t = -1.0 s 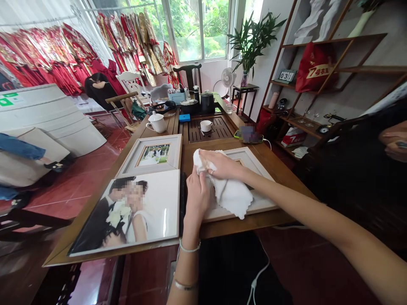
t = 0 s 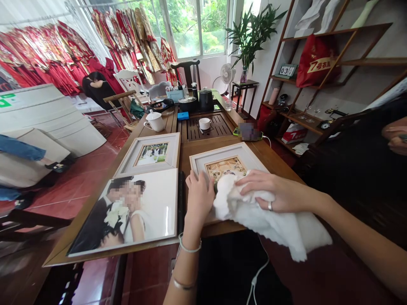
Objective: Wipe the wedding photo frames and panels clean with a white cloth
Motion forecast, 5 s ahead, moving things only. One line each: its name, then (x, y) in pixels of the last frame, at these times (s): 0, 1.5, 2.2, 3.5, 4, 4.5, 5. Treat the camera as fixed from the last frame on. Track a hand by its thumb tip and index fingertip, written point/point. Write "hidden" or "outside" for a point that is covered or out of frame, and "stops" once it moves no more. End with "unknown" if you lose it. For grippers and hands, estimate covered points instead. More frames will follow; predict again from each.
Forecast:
white cloth: (270, 216) (250, 187) (241, 155) (249, 154) (249, 158) (267, 205) (260, 170)
left hand: (210, 178)/(205, 172) (206, 182)/(208, 175) (199, 186)/(207, 174) stops
right hand: (258, 201)/(242, 201) (242, 206)/(245, 196) (231, 157)/(222, 144) (242, 151)/(239, 132) (230, 160)/(224, 148) (255, 213)/(234, 194) (241, 168)/(234, 156)

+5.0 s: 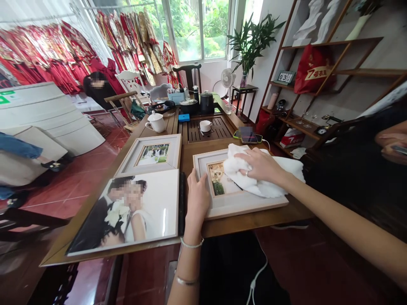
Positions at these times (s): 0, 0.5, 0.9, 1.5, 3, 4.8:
white cloth: (259, 172) (239, 162) (249, 201) (246, 170) (254, 218) (288, 200)
left hand: (200, 186)/(208, 174) (201, 185)/(206, 173) (202, 181)/(199, 168) (201, 181)/(203, 171) (205, 176)/(205, 174) (198, 183)/(200, 168)
right hand: (241, 170)/(234, 158) (222, 164)/(214, 153) (244, 214)/(224, 202) (229, 168)/(223, 158) (246, 239)/(228, 232) (272, 199)/(263, 193)

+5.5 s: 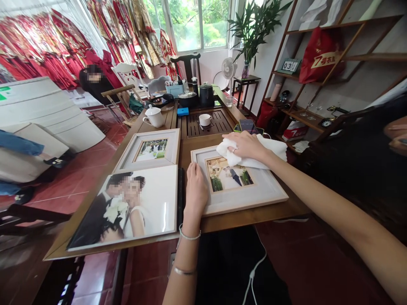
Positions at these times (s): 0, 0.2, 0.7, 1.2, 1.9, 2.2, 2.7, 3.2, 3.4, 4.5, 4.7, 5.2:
white cloth: (248, 151) (249, 161) (263, 193) (252, 167) (242, 179) (257, 200) (258, 165) (237, 151) (226, 157) (247, 214) (269, 203) (262, 168)
left hand: (196, 180)/(200, 163) (197, 179)/(203, 164) (197, 180)/(203, 163) (197, 179)/(202, 164) (199, 177)/(202, 164) (197, 180)/(203, 164) (198, 179)/(204, 165) (199, 177)/(205, 163) (198, 174)/(201, 157) (207, 169)/(206, 162) (206, 172)/(203, 161) (198, 177)/(201, 161)
right hand: (230, 148)/(223, 136) (229, 166)/(220, 160) (253, 202)/(237, 192) (240, 165)/(232, 149) (228, 185)/(217, 175) (249, 209)/(234, 199) (241, 165)/(238, 156) (218, 150)/(218, 141) (205, 155)/(207, 148) (250, 234)/(234, 222) (263, 219)/(250, 210) (249, 166)/(245, 158)

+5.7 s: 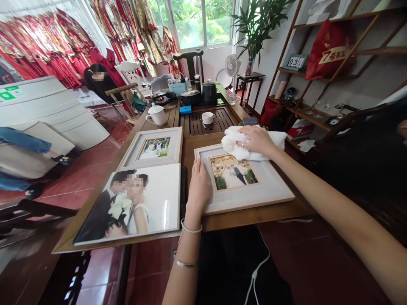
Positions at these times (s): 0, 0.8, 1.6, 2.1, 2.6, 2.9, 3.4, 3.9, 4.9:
white cloth: (251, 144) (266, 193) (244, 147) (248, 179) (260, 171) (247, 150) (236, 165) (251, 199) (233, 150)
right hand: (239, 142)/(237, 134) (262, 197)/(250, 188) (229, 147)/(225, 138) (240, 197)/(228, 186) (244, 175)/(238, 167) (231, 151)/(228, 144) (221, 173)/(216, 166) (240, 214)/(229, 202) (214, 153)/(213, 146)

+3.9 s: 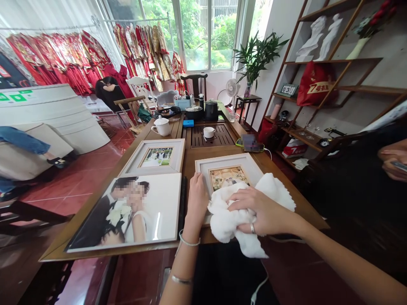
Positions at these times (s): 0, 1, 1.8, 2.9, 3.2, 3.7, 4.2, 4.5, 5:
white cloth: (248, 212) (232, 163) (245, 207) (227, 173) (235, 189) (252, 210) (254, 174) (243, 157) (250, 164)
left hand: (199, 185)/(205, 174) (200, 185)/(206, 174) (199, 185)/(205, 174) (204, 175)/(202, 167) (203, 173)/(208, 169) (208, 182)/(213, 175) (205, 189)/(216, 178) (206, 188)/(216, 178) (203, 183)/(207, 175)
right hand: (237, 227)/(227, 214) (214, 166)/(213, 159) (237, 221)/(229, 210) (207, 176)/(204, 170) (214, 196)/(215, 193) (252, 226)/(245, 221) (244, 174)/(241, 169) (231, 154)/(230, 149) (238, 159)/(238, 153)

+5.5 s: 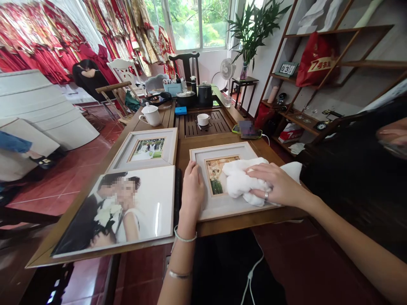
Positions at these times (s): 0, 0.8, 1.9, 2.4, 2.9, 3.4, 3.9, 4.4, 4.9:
white cloth: (256, 180) (244, 145) (250, 186) (242, 150) (244, 178) (247, 183) (236, 152) (234, 178) (242, 182)
left hand: (198, 173)/(203, 165) (197, 176)/(201, 169) (197, 175)/(199, 164) (197, 176)/(199, 165) (197, 176)/(199, 165) (197, 176)/(200, 165) (198, 176)/(201, 164) (194, 171)/(195, 162) (197, 168)/(199, 163)
right hand: (251, 190)/(244, 180) (230, 144)/(230, 137) (236, 192)/(234, 187) (222, 150)/(222, 142) (223, 190)/(223, 184) (229, 192)/(223, 183) (213, 150)/(215, 144) (216, 188)/(220, 183) (228, 195)/(228, 189)

